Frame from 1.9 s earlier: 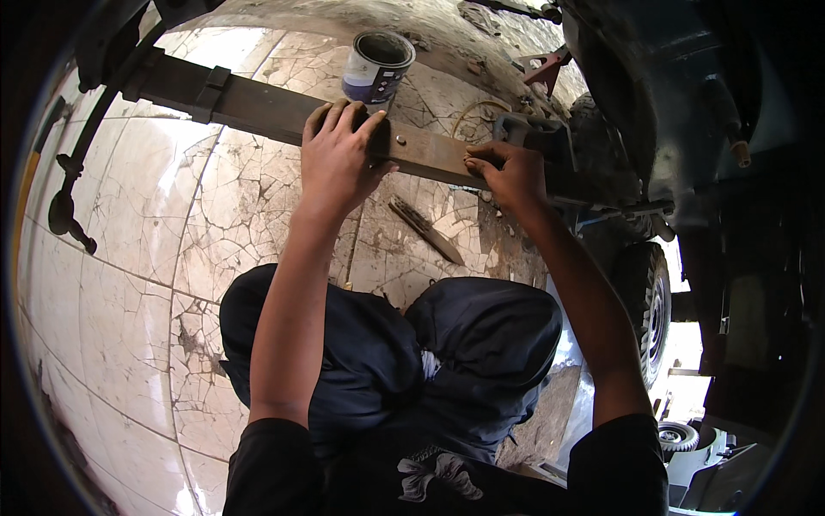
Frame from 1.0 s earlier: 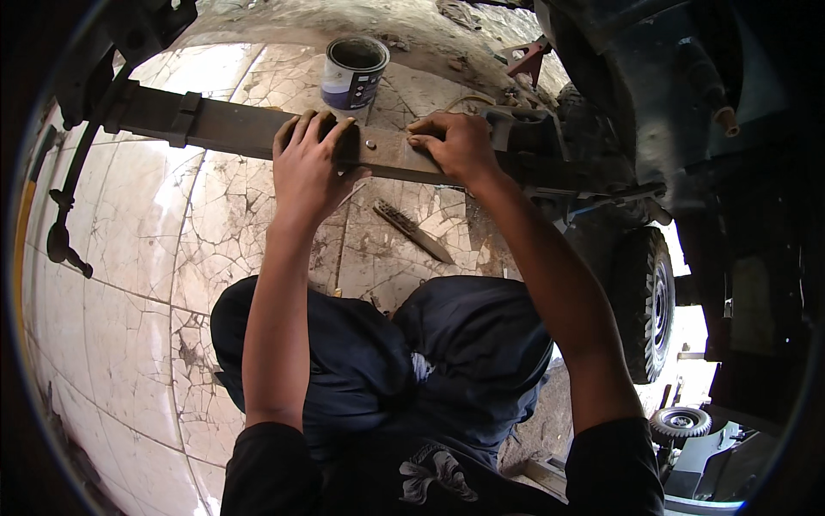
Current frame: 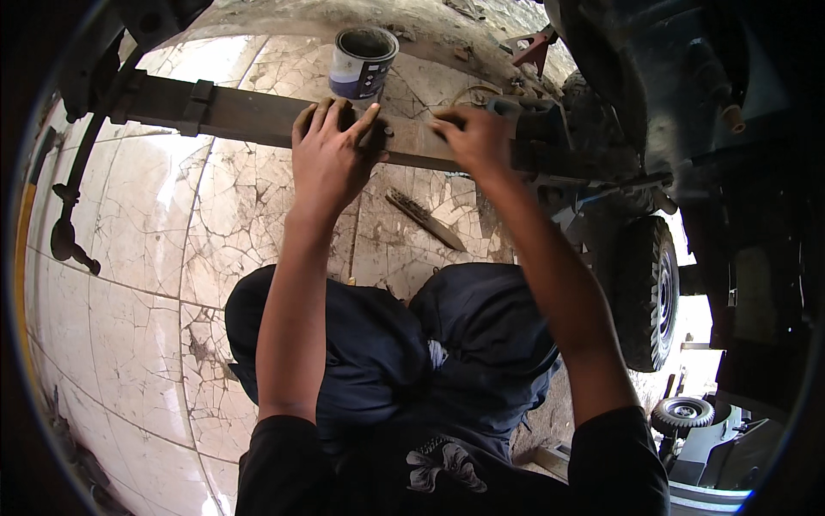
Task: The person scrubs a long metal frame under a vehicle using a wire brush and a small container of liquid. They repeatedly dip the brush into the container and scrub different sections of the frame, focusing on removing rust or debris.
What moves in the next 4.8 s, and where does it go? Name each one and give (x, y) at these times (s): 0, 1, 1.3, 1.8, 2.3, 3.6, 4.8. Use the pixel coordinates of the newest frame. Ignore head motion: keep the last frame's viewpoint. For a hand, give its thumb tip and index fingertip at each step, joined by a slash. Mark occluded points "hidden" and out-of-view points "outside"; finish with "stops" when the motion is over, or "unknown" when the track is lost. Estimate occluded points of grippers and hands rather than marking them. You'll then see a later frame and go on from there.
small piece of sandpaper: (434, 121) (487, 130) (465, 128) (471, 131) (455, 129) (461, 127) hidden
left hand: (384, 148)/(375, 101) (388, 149)/(383, 111) (387, 150)/(382, 112) (384, 151)/(379, 112) (382, 149)/(377, 113) (385, 149)/(381, 114) (364, 136)/(368, 106)
right hand: (432, 124)/(434, 115) (485, 133)/(491, 127) (467, 127)/(472, 122) (475, 131)/(480, 130) (458, 130)/(461, 129) (464, 129)/(466, 129) (404, 107)/(393, 105)

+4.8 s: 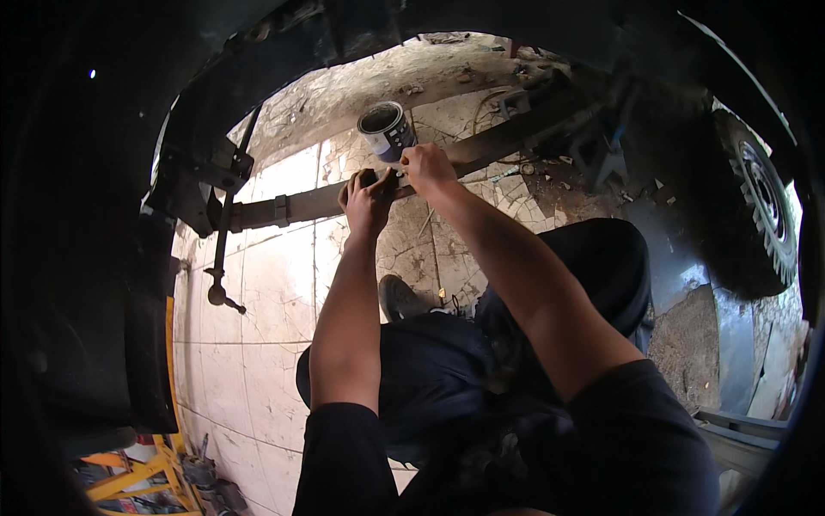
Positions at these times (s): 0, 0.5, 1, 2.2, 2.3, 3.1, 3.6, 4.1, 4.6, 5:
small piece of sandpaper: hidden hidden hidden (432, 230) (432, 226) (429, 171) (425, 172) (426, 173) hidden hidden
left hand: (398, 186)/(390, 166) (410, 185)/(401, 164) (405, 190)/(396, 167) (427, 233)/(425, 226) (430, 232)/(427, 224) (427, 172)/(429, 159) (423, 175)/(426, 167) (422, 176)/(426, 171) (463, 169)/(466, 163) (489, 156)/(494, 147)
right hand: (412, 154)/(408, 156) (434, 141)/(435, 145) (414, 156)/(415, 158) (438, 237)/(437, 224) (440, 232)/(438, 222) (452, 211)/(448, 215) (451, 214)/(448, 219) (452, 220)/(451, 224) (444, 225)/(444, 229) (432, 239)/(435, 242)

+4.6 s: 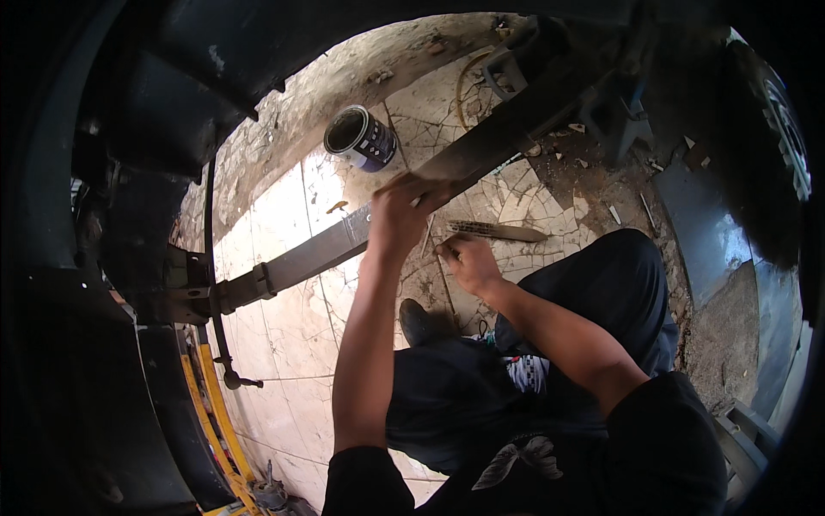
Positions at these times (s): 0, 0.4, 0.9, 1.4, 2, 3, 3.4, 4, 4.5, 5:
small piece of sandpaper: hidden hidden hidden (428, 191) (415, 193) hidden hidden hidden (439, 172) (433, 170)
left hand: (441, 192)/(444, 182) (472, 167)/(475, 154) (449, 174)/(451, 165) (420, 194)/(422, 186) (415, 195)/(416, 184) (446, 173)/(446, 163) (454, 164)/(452, 156) (441, 157)/(435, 150) (439, 172)/(431, 166) (433, 170)/(425, 163)
right hand: (439, 249)/(442, 250) (429, 268)/(433, 267) (431, 267)/(435, 266) (437, 256)/(441, 258) (438, 258)/(437, 257) (443, 254)/(444, 252) (427, 274)/(433, 271) (427, 275)/(435, 276) (427, 271)/(436, 272) (430, 266)/(439, 267)

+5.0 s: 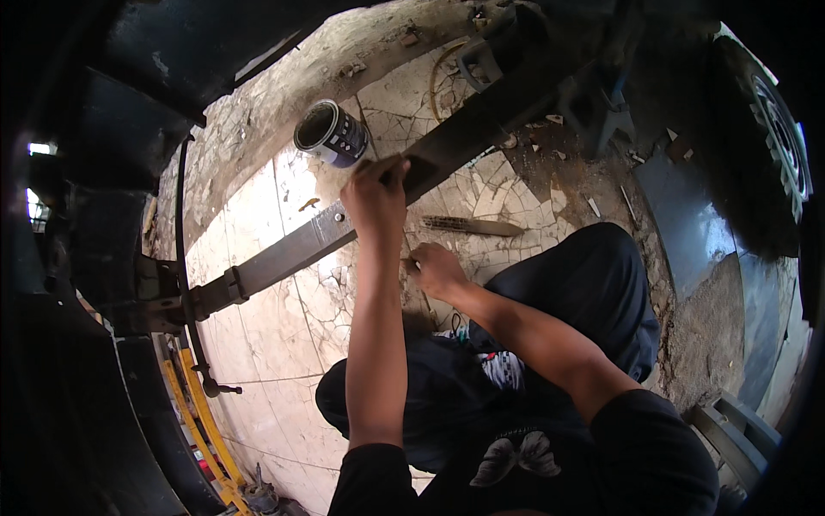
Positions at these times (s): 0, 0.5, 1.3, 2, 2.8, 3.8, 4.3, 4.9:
small piece of sandpaper: (405, 164) hidden hidden (383, 296) (433, 296) (428, 290) (413, 291) (415, 290)
left hand: (404, 164)/(396, 156) (410, 152)/(405, 148) (399, 139)/(393, 134) (381, 296)/(378, 290) (431, 306)/(427, 293) (428, 298)/(426, 289) (414, 295)/(403, 278) (413, 288)/(407, 276)
right hand: (404, 262)/(414, 263) (405, 266)/(413, 266) (406, 257)/(411, 257) (391, 258)/(390, 249) (435, 283)/(430, 276) (427, 272)/(424, 275) (419, 293)/(416, 286) (430, 299)/(419, 284)

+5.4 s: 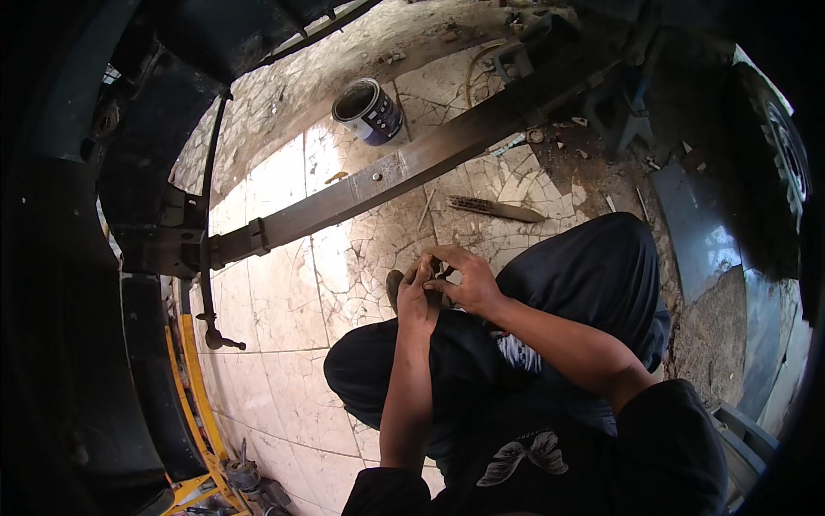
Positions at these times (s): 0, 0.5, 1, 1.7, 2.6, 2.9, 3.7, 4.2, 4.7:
small piece of sandpaper: (431, 264) (436, 260) (444, 254) (426, 159) (408, 155) (405, 145) (409, 162) (414, 159) (412, 149)
left hand: (425, 262)/(429, 253) (427, 261)/(433, 250) (438, 255)/(439, 245) (438, 241)/(433, 233) (344, 155)/(348, 179) (347, 156)/(353, 177) (343, 157)/(348, 180) (341, 153)/(345, 173) (345, 153)/(351, 177)
right hand: (429, 282)/(428, 251) (450, 258)/(436, 234) (449, 260)/(445, 243) (421, 166)/(424, 151) (409, 160)/(410, 152) (404, 150)/(407, 142) (406, 162)/(410, 152) (413, 164)/(417, 156) (413, 154)/(414, 145)

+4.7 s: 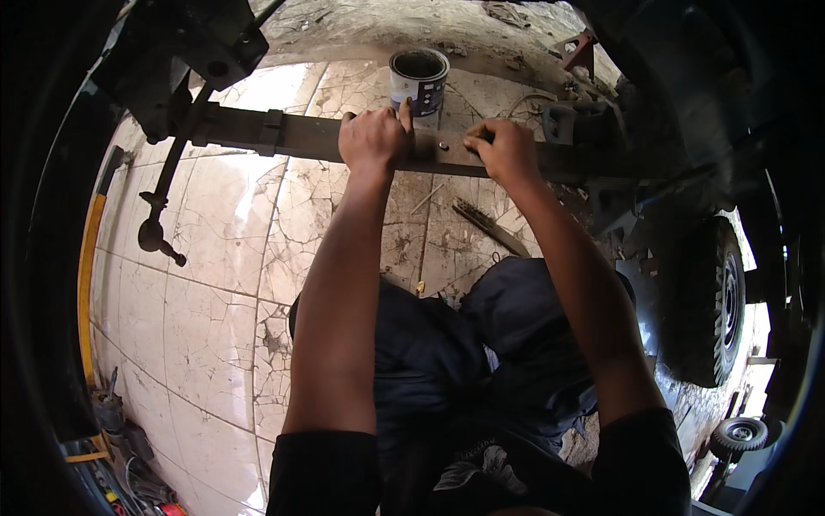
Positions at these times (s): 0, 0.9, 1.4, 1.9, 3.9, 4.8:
small piece of sandpaper: (468, 139) (453, 127) (452, 143) (454, 160) (460, 169) (448, 202)
left hand: (407, 104)/(389, 129) (398, 108)/(378, 126) (386, 112)/(371, 126) (379, 115)/(371, 126) (386, 117)/(371, 131) (396, 103)/(391, 108)
right hand: (467, 144)/(471, 137) (450, 131)/(454, 122) (453, 150)/(457, 142) (456, 164)/(460, 157) (459, 169)/(463, 158) (450, 208)/(453, 195)

